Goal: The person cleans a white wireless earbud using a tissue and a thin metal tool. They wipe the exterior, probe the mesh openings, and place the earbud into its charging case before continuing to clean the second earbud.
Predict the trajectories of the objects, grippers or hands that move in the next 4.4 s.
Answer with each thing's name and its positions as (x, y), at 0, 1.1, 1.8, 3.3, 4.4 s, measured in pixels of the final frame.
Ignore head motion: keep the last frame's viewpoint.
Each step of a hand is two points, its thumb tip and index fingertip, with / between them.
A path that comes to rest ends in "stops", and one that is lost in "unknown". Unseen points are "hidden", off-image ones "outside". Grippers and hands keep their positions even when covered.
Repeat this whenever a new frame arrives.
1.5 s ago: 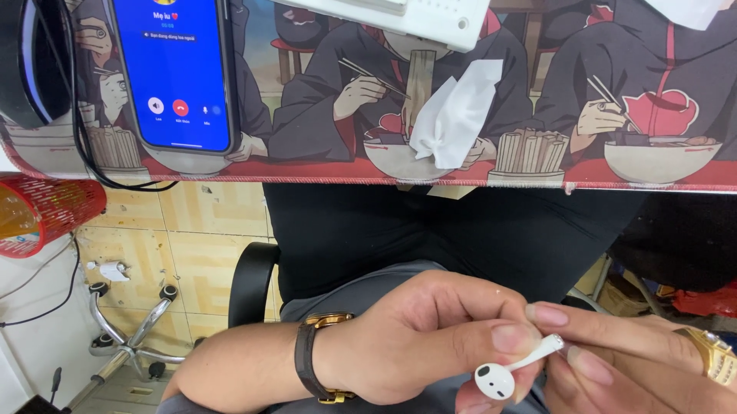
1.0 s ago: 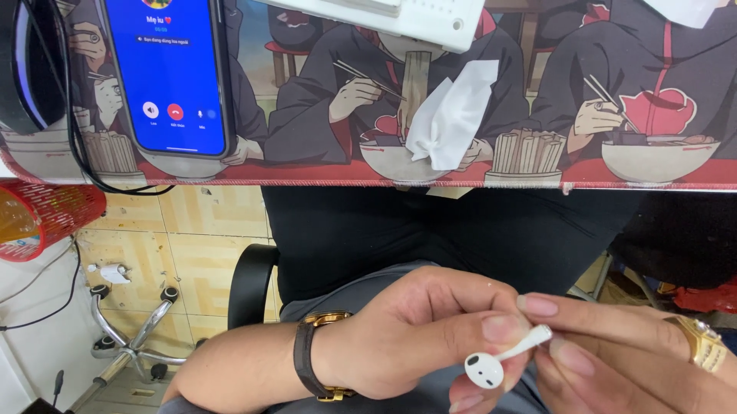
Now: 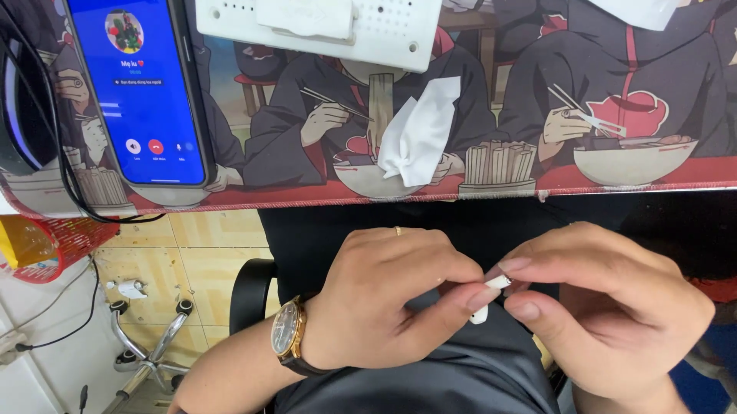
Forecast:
white wireless earbud: (487, 298) outside outside (442, 336) (449, 308)
white wireless earbud: hidden hidden hidden (422, 350) (432, 325)
white earbud charging case: hidden outside outside (428, 326) (433, 302)
left hand: (485, 286)/(476, 292) outside outside (445, 394)/(472, 256) (454, 351)/(453, 228)
right hand: (503, 291)/(511, 265) outside outside (466, 339)/(467, 321) (466, 304)/(462, 296)

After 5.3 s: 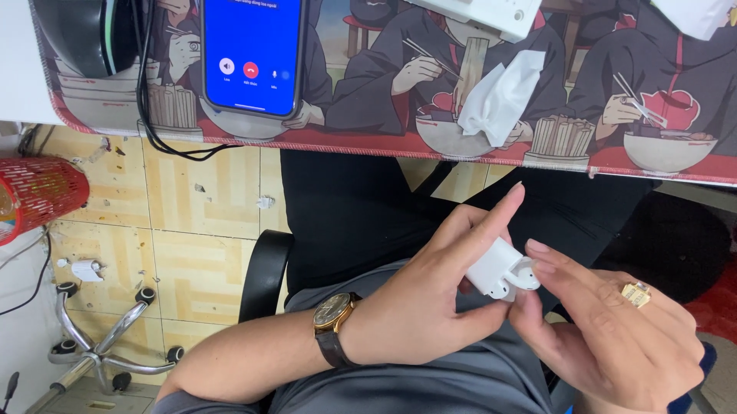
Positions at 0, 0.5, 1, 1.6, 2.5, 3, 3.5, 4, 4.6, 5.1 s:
white wireless earbud: (522, 275) (524, 280) (524, 278) (521, 278) (504, 243) (429, 47) (481, 94) (527, 137) (597, 119) (535, 203)
white wireless earbud: (499, 291) (497, 295) (496, 293) (495, 293) (491, 266) (424, 84) (468, 144) (468, 135) (468, 113) hidden
white earbud charging case: (496, 269) (495, 272) (493, 272) (492, 271) (490, 247) (417, 61) (465, 127) (460, 115) (454, 94) (456, 61)
left hand: (509, 306)/(518, 191) (513, 315)/(522, 194) (514, 323)/(527, 199) (514, 323)/(528, 200) (513, 290)/(512, 172) (469, 90)/outside (476, 141)/(522, 39) (489, 150)/(498, 3) (489, 122)/outside (546, 196)/(570, 151)
right hand: (527, 270)/(545, 265) (530, 275)/(551, 265) (534, 278)/(545, 266) (532, 279)/(543, 268) (536, 255)/(543, 246) (510, 111)/(502, 98) (503, 113)/(505, 96) (540, 134)/(540, 115) (620, 121)/(600, 108) (547, 216)/(505, 208)

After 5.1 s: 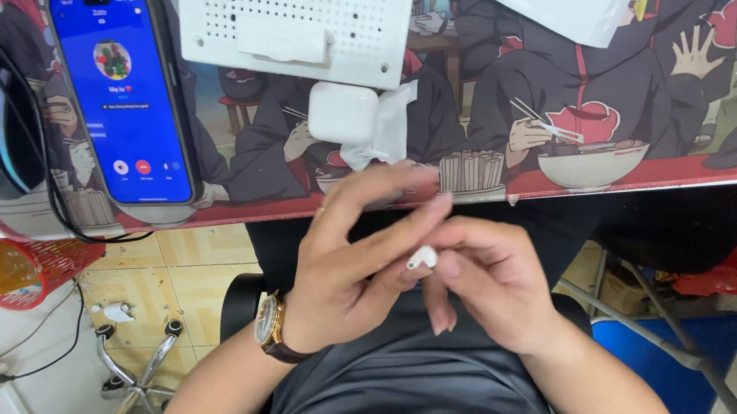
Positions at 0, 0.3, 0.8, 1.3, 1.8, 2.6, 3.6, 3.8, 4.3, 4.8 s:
white wireless earbud: (423, 258) (401, 219) (448, 284) (481, 314) (482, 323) (478, 348) (500, 343) (495, 346) stops
thin metal tool: (560, 132) (560, 132) (546, 139) hidden hidden (514, 338) (532, 353) hidden hidden hidden
left hand: (407, 264)/(441, 204) (398, 215)/(429, 209) (440, 277)/(484, 257) (474, 316)/(482, 290) (479, 326)/(484, 298) (472, 340)/(504, 325) (492, 341)/(504, 325) (490, 340)/(501, 324) (489, 333)/(496, 325) (448, 306)/(495, 326)
right hand: (445, 264)/(414, 252) (553, 131)/(565, 119) (559, 140)/(562, 138) (582, 338)/(555, 300) (545, 352)/(534, 313) (528, 350)/(508, 332) (552, 371)/(550, 320) (556, 395)/(562, 351) (522, 369)/(538, 393) (539, 412)/(508, 324)

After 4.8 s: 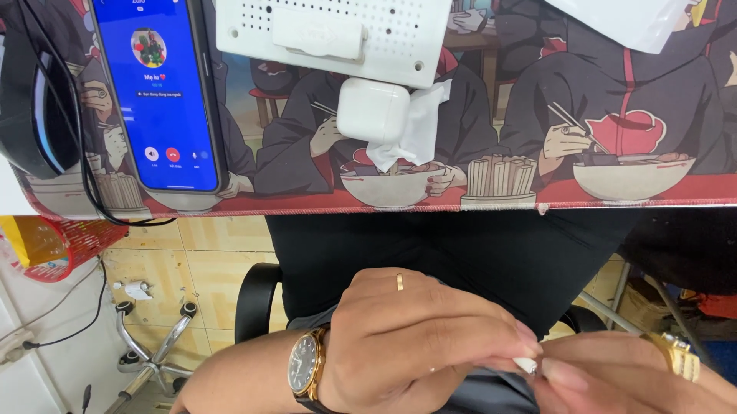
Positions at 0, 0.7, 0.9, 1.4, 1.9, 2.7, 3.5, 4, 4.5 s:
white wireless earbud: (525, 365) (519, 366) (520, 365) (521, 352) (537, 350) (544, 353) (549, 363) stops
left hand: (475, 316)/(525, 341) (497, 320)/(522, 350) (505, 329)/(523, 349) (513, 349)/(520, 334) (518, 345)/(529, 335) (515, 349)/(530, 347) (514, 346)/(537, 365) (516, 338)/(535, 360) (501, 347)/(533, 359)
right hand: outside/(529, 335) (541, 405)/(535, 353) outside/(530, 369) (570, 408)/(579, 344) (557, 361)/(546, 333) (552, 371)/(554, 341) (542, 377)/(545, 377) (560, 373)/(551, 344) (534, 355)/(579, 383)

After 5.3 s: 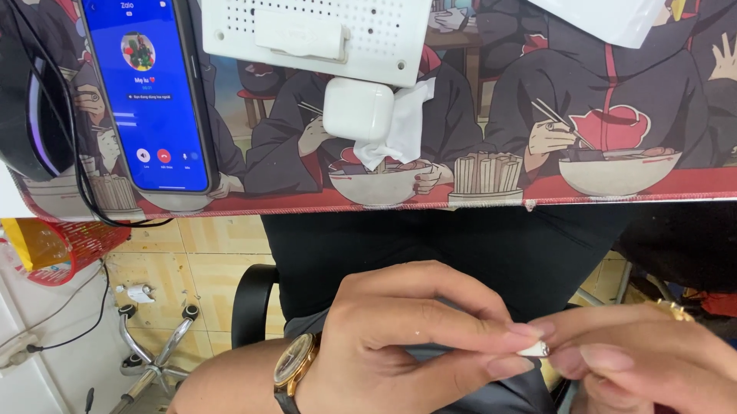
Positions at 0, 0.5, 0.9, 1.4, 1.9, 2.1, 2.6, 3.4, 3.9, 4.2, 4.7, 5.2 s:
white wireless earbud: (533, 350) (512, 355) (518, 375) (514, 368) (507, 358) (507, 356) (506, 356) (510, 361) (502, 358) (489, 340) stops
thin metal tool: hidden hidden (564, 396) (557, 393) (556, 390) (554, 388) (554, 385) (550, 382) (552, 390) hidden hidden hidden
left hand: (519, 351)/(528, 333) (475, 354)/(482, 366) (486, 373)/(414, 392) (495, 370)/(418, 387) (487, 349)/(425, 355) (490, 346)/(426, 348) (492, 364)/(420, 379) (475, 376)/(431, 391) (441, 403)/(427, 404) (434, 409)/(428, 405) (447, 396)/(430, 405) (455, 408)/(506, 344)
right hand: (594, 363)/(591, 345) outside/(588, 374) outside/(586, 376) (590, 387)/(555, 365) outside/(566, 367) (584, 409)/(560, 376) outside/(576, 375) (574, 403)/(549, 369) outside/(563, 392) (588, 387)/(538, 330) (590, 383)/(547, 350) (587, 403)/(567, 385)

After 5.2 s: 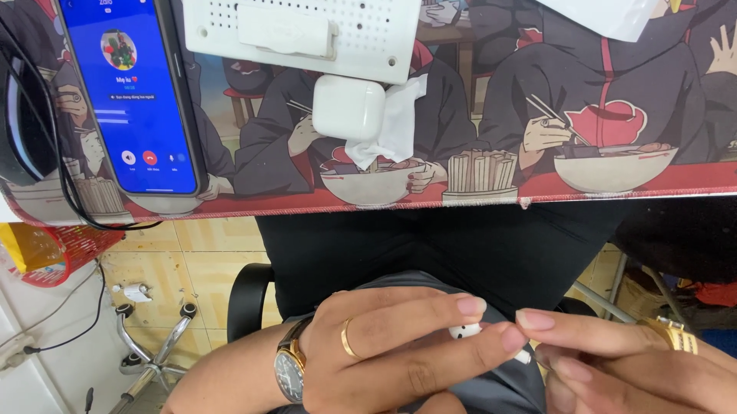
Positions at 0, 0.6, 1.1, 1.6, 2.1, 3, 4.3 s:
white wireless earbud: (480, 337) (500, 356) (495, 358) (507, 379) (507, 376) (484, 350) (452, 344)
thin metal tool: hidden (535, 393) (536, 396) (536, 384) (535, 370) (524, 351) (527, 344)
left hand: (452, 408)/(503, 341) (456, 377)/(502, 358) (448, 385)/(501, 365) (490, 365)/(414, 394) (482, 350)/(486, 356) (471, 347)/(395, 352) (418, 329)/(373, 362)
right hand: (584, 396)/(564, 379) outside/(551, 400) (568, 390)/(518, 330) outside/(556, 387) (565, 391)/(532, 343) (536, 375)/(546, 343) (535, 378)/(521, 334)

